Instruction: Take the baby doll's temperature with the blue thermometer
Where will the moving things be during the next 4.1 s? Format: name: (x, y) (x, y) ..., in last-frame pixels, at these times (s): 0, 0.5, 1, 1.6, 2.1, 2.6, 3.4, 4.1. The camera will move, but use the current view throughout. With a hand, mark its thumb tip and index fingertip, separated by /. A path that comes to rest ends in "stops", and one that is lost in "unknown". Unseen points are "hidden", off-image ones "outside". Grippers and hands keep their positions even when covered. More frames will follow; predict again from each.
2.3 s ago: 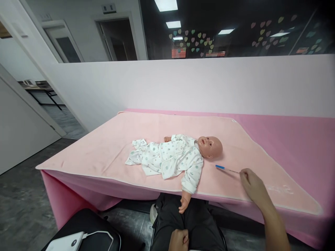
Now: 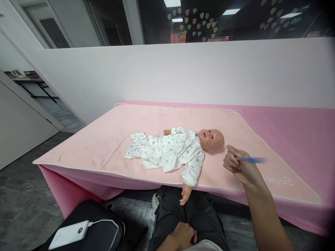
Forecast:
blue-tipped thermometer: (248, 160) (223, 164) (218, 166) stops
left hand: (196, 247)/(192, 243) (200, 220)/(202, 226) (195, 144)/(197, 141) (190, 142)/(193, 141) (191, 145)/(194, 143) (183, 148)/(184, 146) stops
right hand: (228, 146)/(235, 164) (232, 157)/(231, 167) (228, 160)/(228, 164) (194, 143)/(190, 139) (195, 143)/(191, 142) (196, 142)/(191, 142) (188, 150)/(183, 144) (186, 148)/(184, 147)

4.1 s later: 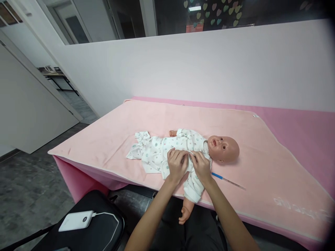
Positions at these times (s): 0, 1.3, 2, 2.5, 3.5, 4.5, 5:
blue-tipped thermometer: (228, 181) (228, 181) (228, 181) (228, 181) (204, 142) hidden hidden
white patterned baby garment: (170, 152) (169, 151) (171, 150) (174, 151) (177, 156) stops
left hand: (186, 155)/(189, 154) (176, 162)/(181, 160) (178, 161)/(182, 159) (174, 159)/(174, 156) (183, 119)/(185, 124) (184, 141)/(187, 134) (187, 134)/(184, 132)
right hand: (192, 155)/(189, 153) (183, 160)/(180, 158) (183, 158)/(182, 159) (185, 158)/(183, 153) (217, 144)/(212, 143) (216, 144)/(211, 143) (232, 137)/(226, 136)

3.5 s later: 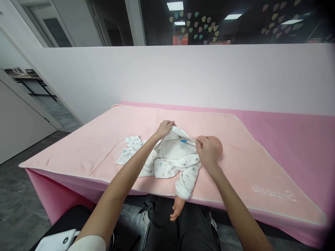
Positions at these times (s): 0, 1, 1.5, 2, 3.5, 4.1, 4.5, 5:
left hand: (172, 122)/(174, 127) (173, 141)/(176, 135) (177, 136)/(174, 135) (177, 135)/(171, 139) stops
right hand: (203, 143)/(199, 142) (202, 143)/(198, 143) (216, 137)/(211, 135) (218, 139)/(213, 140) (221, 137)/(216, 136) (220, 137)/(214, 136) (220, 136)/(214, 136) (226, 136)/(219, 135)

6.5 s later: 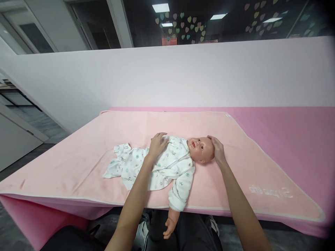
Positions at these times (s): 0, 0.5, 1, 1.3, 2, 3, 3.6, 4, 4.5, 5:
blue-tipped thermometer: hidden hidden hidden (184, 145) (202, 164) (215, 176) stops
left hand: (168, 139)/(168, 135) (181, 144)/(180, 147) (170, 137)/(171, 139) (170, 137)/(170, 138) (178, 145)/(180, 145) (177, 147)/(178, 145) (179, 150)/(179, 149) stops
right hand: (213, 139)/(208, 137) (211, 140)/(208, 137) (177, 142)/(175, 145) (189, 142)/(187, 143) (219, 165)/(220, 162) (180, 151)/(177, 150) (181, 155)/(178, 152) stops

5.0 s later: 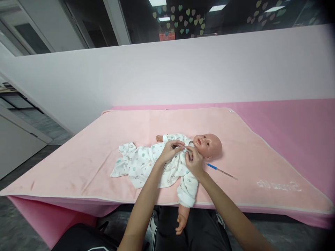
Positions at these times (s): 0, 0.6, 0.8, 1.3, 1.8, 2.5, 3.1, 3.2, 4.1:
left hand: (185, 148)/(185, 145) (184, 148)/(184, 145) (185, 148)/(184, 146) (186, 152)/(186, 148) (185, 151)/(185, 145) (181, 158)/(181, 152) stops
right hand: (188, 153)/(186, 148) (188, 152)/(185, 148) (186, 152)/(185, 148) (188, 151)/(185, 148) (190, 151)/(187, 146) (184, 155)/(180, 152) (184, 154)/(183, 154) stops

